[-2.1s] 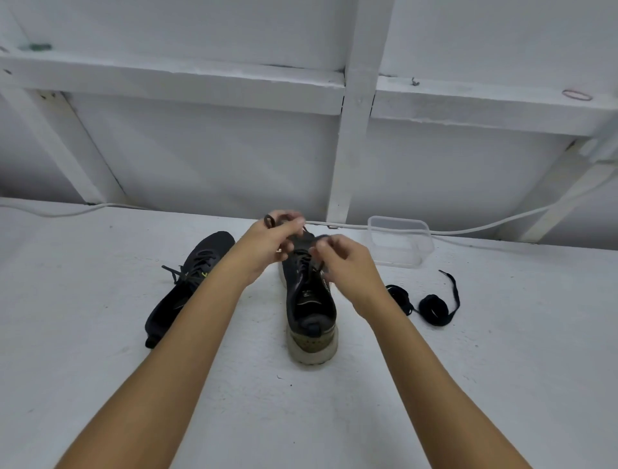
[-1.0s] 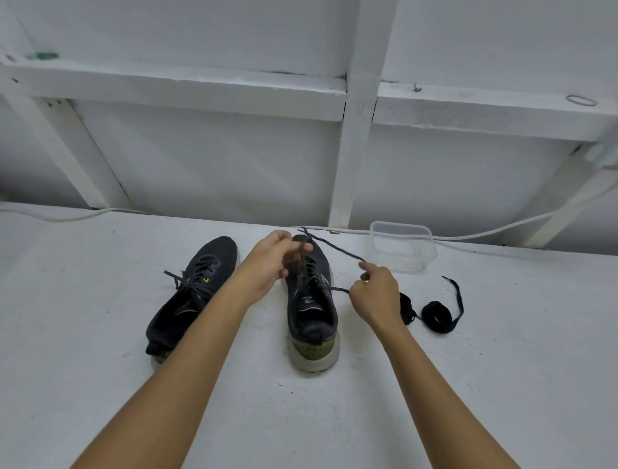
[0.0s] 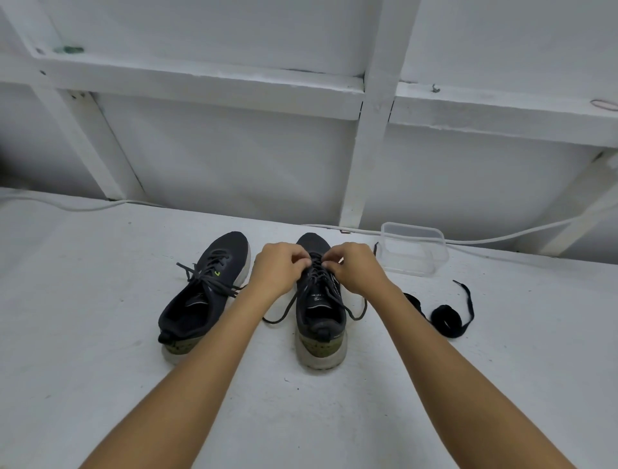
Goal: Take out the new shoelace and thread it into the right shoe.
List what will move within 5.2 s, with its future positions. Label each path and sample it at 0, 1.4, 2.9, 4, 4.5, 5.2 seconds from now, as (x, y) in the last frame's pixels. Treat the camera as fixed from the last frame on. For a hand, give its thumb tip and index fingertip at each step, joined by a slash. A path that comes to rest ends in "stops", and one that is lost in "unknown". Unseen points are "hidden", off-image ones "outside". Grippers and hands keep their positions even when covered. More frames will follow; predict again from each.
left hand: (308, 259)/(309, 261) (315, 261)/(314, 261) (314, 266)/(315, 266) (307, 261)/(307, 270) (305, 261)/(298, 270) (313, 268)/(312, 276)
right hand: (325, 262)/(321, 261) (324, 263)/(323, 267) (329, 266)/(329, 274) (337, 263)/(335, 274) (329, 269)/(329, 272) (342, 276)/(339, 282)

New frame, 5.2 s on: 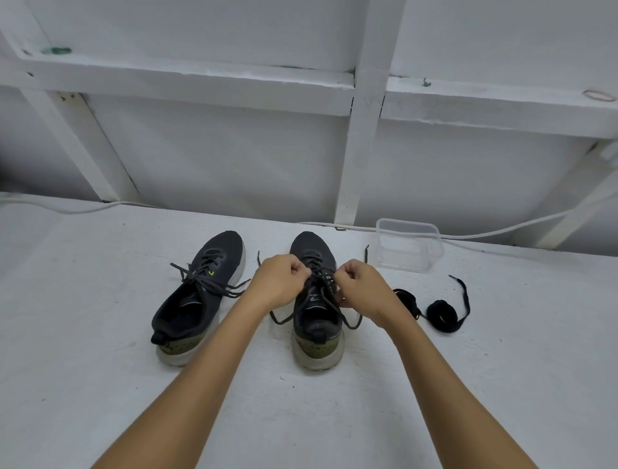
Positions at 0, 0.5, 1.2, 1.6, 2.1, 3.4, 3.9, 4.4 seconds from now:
left hand: (307, 266)/(306, 273) (296, 264)/(300, 274) (300, 260)/(302, 266) (299, 266)/(301, 268) (303, 295)/(304, 298) (300, 289)/(288, 299) (302, 289)/(294, 289) (306, 291)/(310, 289)
right hand: (336, 273)/(333, 279) (337, 276)/(333, 284) (330, 271)/(327, 279) (328, 269)/(330, 278) (320, 300)/(331, 298) (339, 271)/(337, 281) (346, 268)/(345, 272) (322, 287)/(335, 293)

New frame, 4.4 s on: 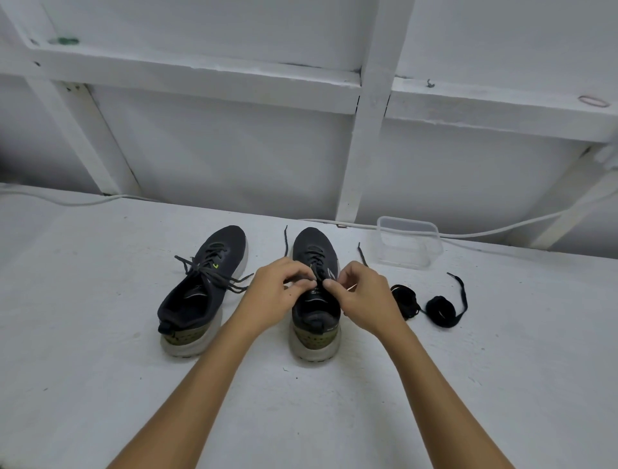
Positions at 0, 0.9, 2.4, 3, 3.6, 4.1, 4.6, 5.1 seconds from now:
dark gray shoelace: (317, 270) (316, 265) (328, 247) (319, 251) (317, 264) (318, 269) stops
left hand: (311, 285)/(315, 282) (302, 283)/(316, 267) (337, 252)/(327, 243) (298, 233)/(295, 233) (296, 264)/(290, 267) (300, 276)/(291, 283) (264, 274)/(258, 284) (301, 273)/(312, 269)
right hand: (326, 280)/(339, 286) (325, 273)/(321, 269) (332, 234)/(332, 247) (342, 237)/(336, 244) (345, 262)/(338, 269) (352, 267)/(343, 276) (355, 264)/(349, 275) (328, 280)/(321, 275)

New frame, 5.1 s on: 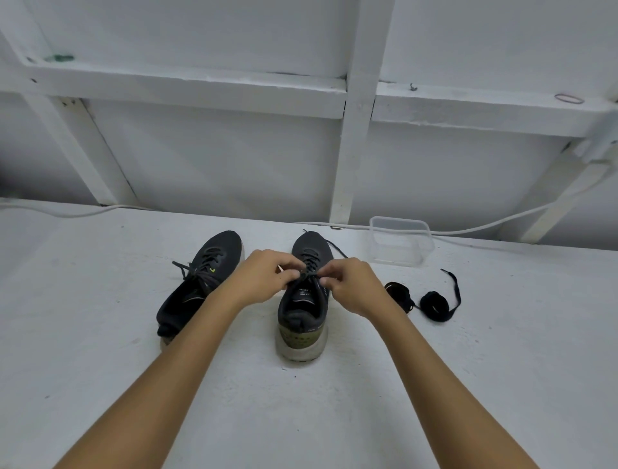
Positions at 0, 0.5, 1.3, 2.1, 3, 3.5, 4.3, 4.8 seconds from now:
left hand: (296, 273)/(306, 269) (281, 270)/(285, 274) (289, 250)/(293, 243) (303, 259)/(300, 253) (308, 258)/(317, 250) (311, 254)/(313, 263) (305, 257)/(306, 252) (274, 254)/(284, 256)
right hand: (323, 279)/(316, 275) (333, 282)/(325, 282) (330, 259)/(330, 243) (325, 264)/(321, 257) (311, 266)/(306, 258) (320, 264)/(313, 261) (312, 271)/(310, 262) (341, 264)/(340, 270)

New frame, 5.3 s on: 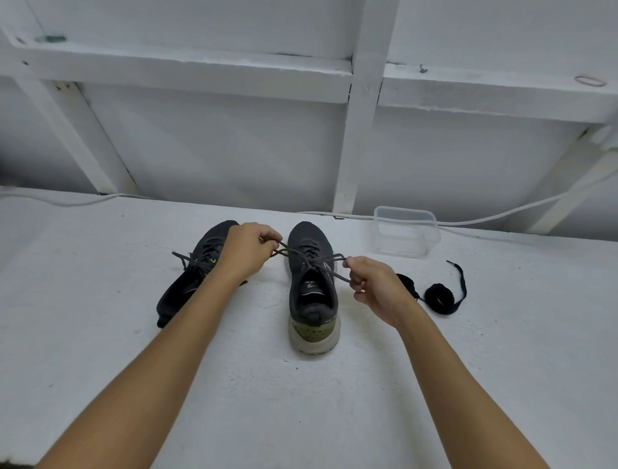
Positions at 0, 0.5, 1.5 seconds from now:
left hand: (272, 242)/(279, 239) (264, 249)/(265, 253) (222, 249)/(219, 232)
right hand: (347, 262)/(342, 270) (349, 271)/(348, 282) (317, 299)/(337, 265)

